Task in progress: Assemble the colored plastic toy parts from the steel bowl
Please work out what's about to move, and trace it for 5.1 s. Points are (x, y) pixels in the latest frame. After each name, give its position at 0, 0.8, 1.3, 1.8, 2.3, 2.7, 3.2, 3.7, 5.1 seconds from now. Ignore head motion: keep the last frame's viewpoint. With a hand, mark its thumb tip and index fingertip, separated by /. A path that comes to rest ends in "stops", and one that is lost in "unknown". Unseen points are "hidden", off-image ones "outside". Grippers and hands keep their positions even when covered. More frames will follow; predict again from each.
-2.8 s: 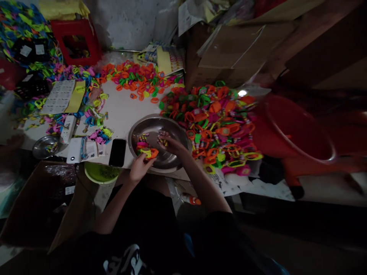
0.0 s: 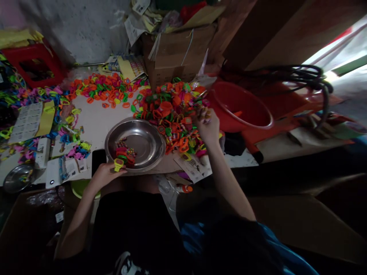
bunch of small striped toy inserts: hidden (144, 167) (151, 166) (151, 169) (153, 171) (151, 177) (151, 180) (149, 180) hidden
yellow plastic toy part: (118, 164) (129, 152) (130, 164) (132, 171) (131, 171) (132, 172) (136, 182) (135, 178) hidden
left hand: (125, 172)/(125, 167) (135, 158)/(134, 155) (134, 166)/(133, 161) (138, 176)/(133, 164) (137, 174)/(133, 171) (138, 175)/(133, 171) (142, 183)/(136, 179) (140, 180)/(135, 176) (129, 169)/(126, 167)

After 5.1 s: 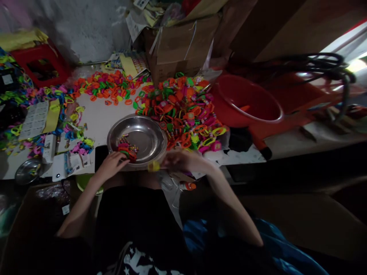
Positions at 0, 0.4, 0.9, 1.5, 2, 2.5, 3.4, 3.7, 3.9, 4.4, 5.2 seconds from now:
bunch of small striped toy inserts: hidden (190, 140) (158, 155) (162, 159) (152, 172) (153, 174) (152, 186) (211, 133) (204, 136) (167, 152) (156, 162)
green plastic toy part: (124, 154) (125, 155) (140, 157) (140, 158) (138, 157) (142, 164) (139, 191) (193, 110) (212, 107) stops
orange plastic toy part: hidden hidden hidden hidden hidden hidden (130, 155) (130, 155) (132, 155) (134, 156) (138, 158)
left hand: (129, 163)/(127, 161) (123, 155)/(125, 151) (141, 159)/(140, 155) (144, 162)/(142, 159) (139, 164)/(139, 163) (140, 171)/(144, 170) (145, 198)/(145, 187) (128, 154)/(131, 150) (129, 155)/(134, 150) unknown

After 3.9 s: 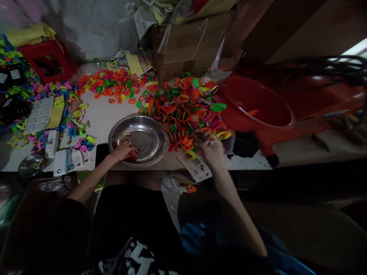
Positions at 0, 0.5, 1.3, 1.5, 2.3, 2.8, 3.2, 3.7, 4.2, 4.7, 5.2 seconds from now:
bunch of small striped toy inserts: (207, 139) (168, 153) (156, 163) (157, 165) (158, 167) (158, 170) (157, 183) (154, 176) (212, 127) (156, 150) (149, 156)
orange plastic toy part: (132, 154) (134, 155) (137, 158) (137, 158) (138, 154) (138, 166) (136, 177) (135, 174) hidden hidden hidden
pink plastic toy part: hidden hidden (124, 143) (124, 143) (124, 143) (124, 143) (124, 143) (124, 143) (126, 144) (138, 150) (140, 157)
orange plastic toy part: hidden hidden hidden hidden hidden (123, 147) (123, 147) (123, 147) (124, 149) (135, 153) (137, 151)
right hand: (194, 137)/(197, 141) (160, 157)/(163, 155) (149, 165)/(146, 159) (150, 167)/(146, 162) (148, 170)/(150, 170) (147, 172)/(145, 171) (147, 184)/(144, 181) (145, 179)/(146, 179) (196, 123)/(197, 128) (149, 153)/(147, 148) (142, 161)/(146, 161)

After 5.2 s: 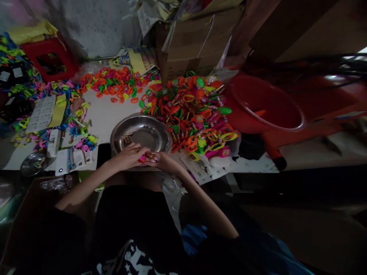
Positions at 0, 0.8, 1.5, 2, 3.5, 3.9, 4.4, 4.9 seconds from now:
bunch of small striped toy inserts: (152, 157) (150, 162) (149, 162) (151, 164) (145, 171) (146, 166) (147, 165) (144, 164)
pink plastic toy part: (143, 158) (149, 151) (134, 152) (135, 155) (129, 168) (127, 164) hidden hidden
orange plastic toy part: (139, 152) (142, 149) (126, 151) (126, 156) (123, 162) (118, 160) (118, 165) (122, 164)
left hand: (144, 162)/(148, 152) (145, 153)/(143, 150) (135, 154)/(132, 152) (137, 160)/(136, 157) (134, 168)/(135, 165) (130, 167)/(132, 164) (129, 170)/(131, 169) (129, 170)/(131, 167)
right hand: (144, 162)/(148, 162) (141, 160)/(144, 162) (141, 164)/(143, 160) (145, 163)/(140, 158) (145, 172)/(137, 165) (136, 169)/(136, 165) (133, 169)/(135, 167) (135, 166)/(136, 164)

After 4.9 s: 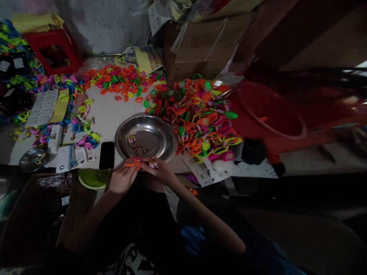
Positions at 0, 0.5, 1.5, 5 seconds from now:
bunch of small striped toy inserts: (152, 163) (214, 126) (155, 169) hidden
orange plastic toy part: (132, 163) (131, 167) (140, 163) hidden
left hand: (137, 169)/(138, 166) (135, 172)/(134, 169) (143, 169)/(142, 166) (136, 105)/(139, 105)
right hand: (143, 166)/(144, 164) (201, 122)/(201, 125) (148, 172)/(148, 169) unknown

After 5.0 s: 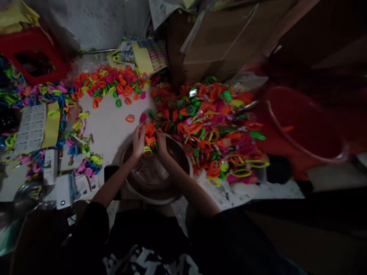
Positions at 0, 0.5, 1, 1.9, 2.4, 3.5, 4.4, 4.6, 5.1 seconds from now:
handful of orange and green toy parts: (150, 138) (164, 177) (174, 204) stops
orange plastic toy piece: hidden hidden (163, 155) (175, 187) (181, 201) (174, 176) (165, 199) (163, 202) (172, 228)
left hand: (142, 127)/(144, 125) (154, 151)/(153, 149) (161, 159)/(160, 155) (166, 176)/(167, 166) (181, 199)/(183, 193) (170, 185)/(166, 172) (153, 210)/(163, 206) (156, 206)/(166, 200) (172, 235)/(167, 222)

